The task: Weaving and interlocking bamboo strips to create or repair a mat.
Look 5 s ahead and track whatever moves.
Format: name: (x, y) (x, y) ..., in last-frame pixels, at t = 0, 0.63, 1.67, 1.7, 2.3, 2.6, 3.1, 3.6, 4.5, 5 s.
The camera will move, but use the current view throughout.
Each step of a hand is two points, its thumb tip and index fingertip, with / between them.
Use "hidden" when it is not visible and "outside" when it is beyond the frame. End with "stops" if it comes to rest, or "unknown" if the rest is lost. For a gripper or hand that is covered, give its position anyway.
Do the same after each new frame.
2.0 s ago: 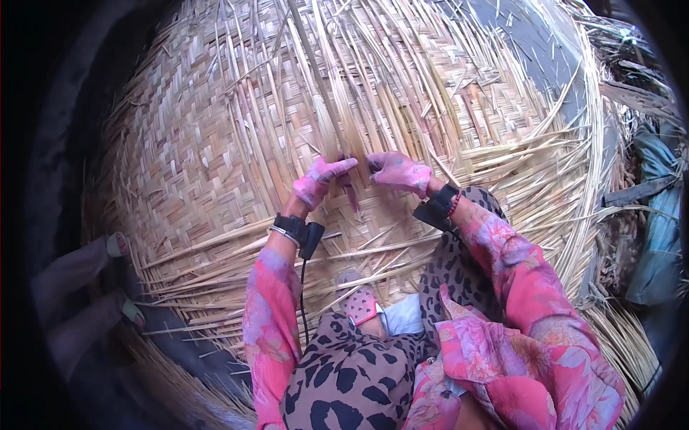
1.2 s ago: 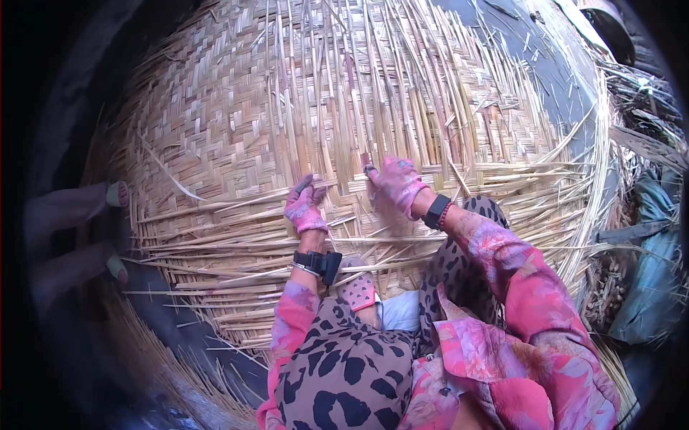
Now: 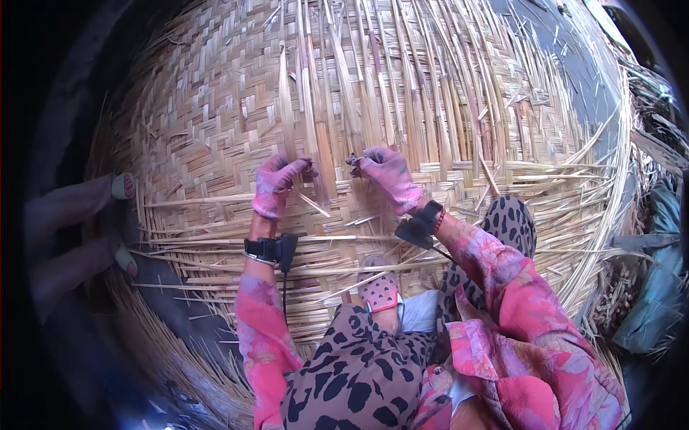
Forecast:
long thin bamboo strip: hidden hidden hidden hidden hidden hidden hidden (592, 250) (659, 340) (639, 225)
thin pale bamboo strip: (210, 200) (210, 200) (214, 172) (213, 179) (218, 216) (217, 203) hidden hidden hidden hidden
left hand: (299, 154)/(304, 153) (334, 150)/(330, 153) (289, 161)/(287, 157) (289, 168)/(287, 165) (302, 179)/(296, 181) (306, 166)/(299, 156) (344, 215)/(340, 183) (367, 209)/(370, 193) (420, 249)/(425, 239) (409, 253)/(415, 243)
right hand: (361, 159)/(359, 159) (361, 160)/(358, 159) (342, 164)/(343, 168) (342, 168)/(345, 171) (356, 201)/(344, 174) (369, 200)/(362, 179) (425, 181)/(419, 179) (553, 297)/(550, 297) unknown

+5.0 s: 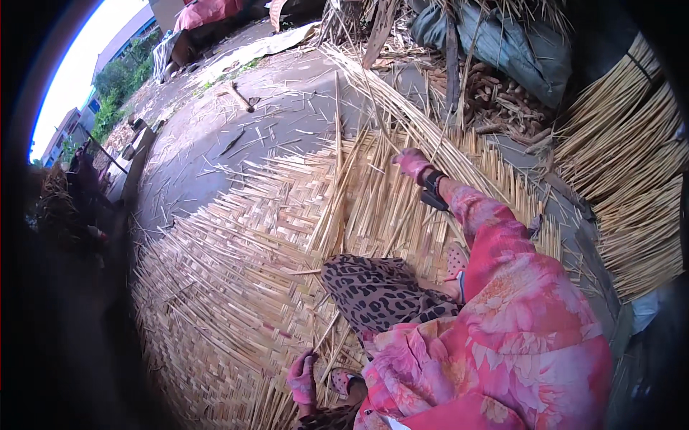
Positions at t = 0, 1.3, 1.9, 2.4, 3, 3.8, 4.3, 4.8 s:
long split bamboo strip: hidden hidden (419, 140) (298, 223) (241, 307) (257, 390) (234, 411) (246, 425)
long thin bamboo strip: (377, 113) (398, 171) (398, 171) (398, 171) hidden hidden hidden hidden
left hand: (310, 356)/(311, 349) (315, 363)/(317, 356) (319, 358)/(321, 352) (283, 303)/(297, 296) (221, 424)/(213, 414) (254, 378)/(252, 375) (246, 375)/(245, 370) (250, 376)/(248, 371)
right hand: (397, 160)/(403, 161) (464, 217)/(465, 212) (464, 189)/(463, 191) (325, 365)/(321, 363) (286, 184)/(275, 183) (279, 340)/(278, 342) (275, 350)/(281, 351) (282, 359)/(285, 359)

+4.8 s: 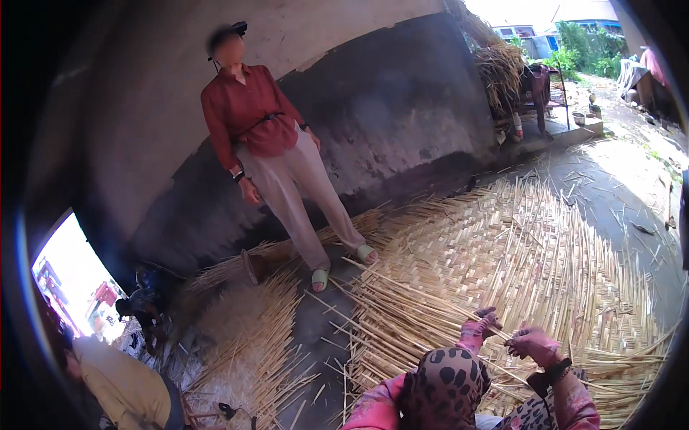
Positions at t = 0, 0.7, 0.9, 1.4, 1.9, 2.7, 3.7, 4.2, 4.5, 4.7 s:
long split bamboo strip: (441, 304) (435, 291) (444, 302) (439, 298) (469, 298) (469, 316) (451, 317) (422, 311) (422, 310) (427, 303)
left hand: (492, 313)/(492, 309) (493, 312)/(493, 317) (491, 313)/(492, 314) (470, 294)/(467, 289) (486, 303)/(487, 300) (502, 328)/(502, 327) (482, 329)/(482, 328) (467, 322)/(468, 319) (459, 319)/(460, 317) (459, 318)/(459, 317)
right hand: (513, 342)/(511, 345) (510, 334)/(512, 338) (508, 332)/(512, 333) (540, 327)/(540, 329) (532, 333)/(531, 333) (515, 342)/(520, 341) (500, 346)/(501, 346) (491, 345)/(491, 343) (491, 341)/(491, 346) (493, 344)/(492, 349)

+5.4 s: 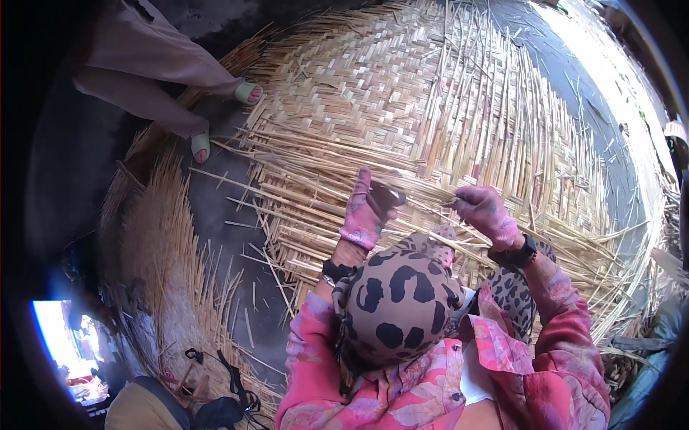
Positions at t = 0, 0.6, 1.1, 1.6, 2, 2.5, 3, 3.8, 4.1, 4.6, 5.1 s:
long split bamboo strip: (366, 172) (383, 164) (435, 144) (443, 161) (457, 156) (562, 139) (544, 142) (512, 122) (505, 122) (501, 125) (475, 153)
bunch of flat bamboo strips: hidden hidden hidden hidden hidden hidden (457, 113) (460, 121) (468, 126) (470, 129) (474, 124)
left hand: (373, 175)/(392, 182) (404, 176)/(402, 168) (455, 157)/(460, 158) (428, 146)/(425, 145) (441, 135)/(442, 141) (467, 153)/(460, 143) (471, 145)/(463, 140) (466, 158)/(456, 152) (474, 162)/(467, 162) (466, 134)/(476, 159) (467, 134)/(471, 136)
right hand: (455, 201)/(453, 198) (460, 205)/(460, 204) (478, 190)/(479, 184) (499, 210)/(499, 209) (517, 196)/(523, 204) (555, 185)/(546, 182) (542, 197)/(535, 194) (505, 169)/(500, 165) (500, 162)/(500, 161) (501, 165)/(499, 167) (494, 180)/(493, 181)

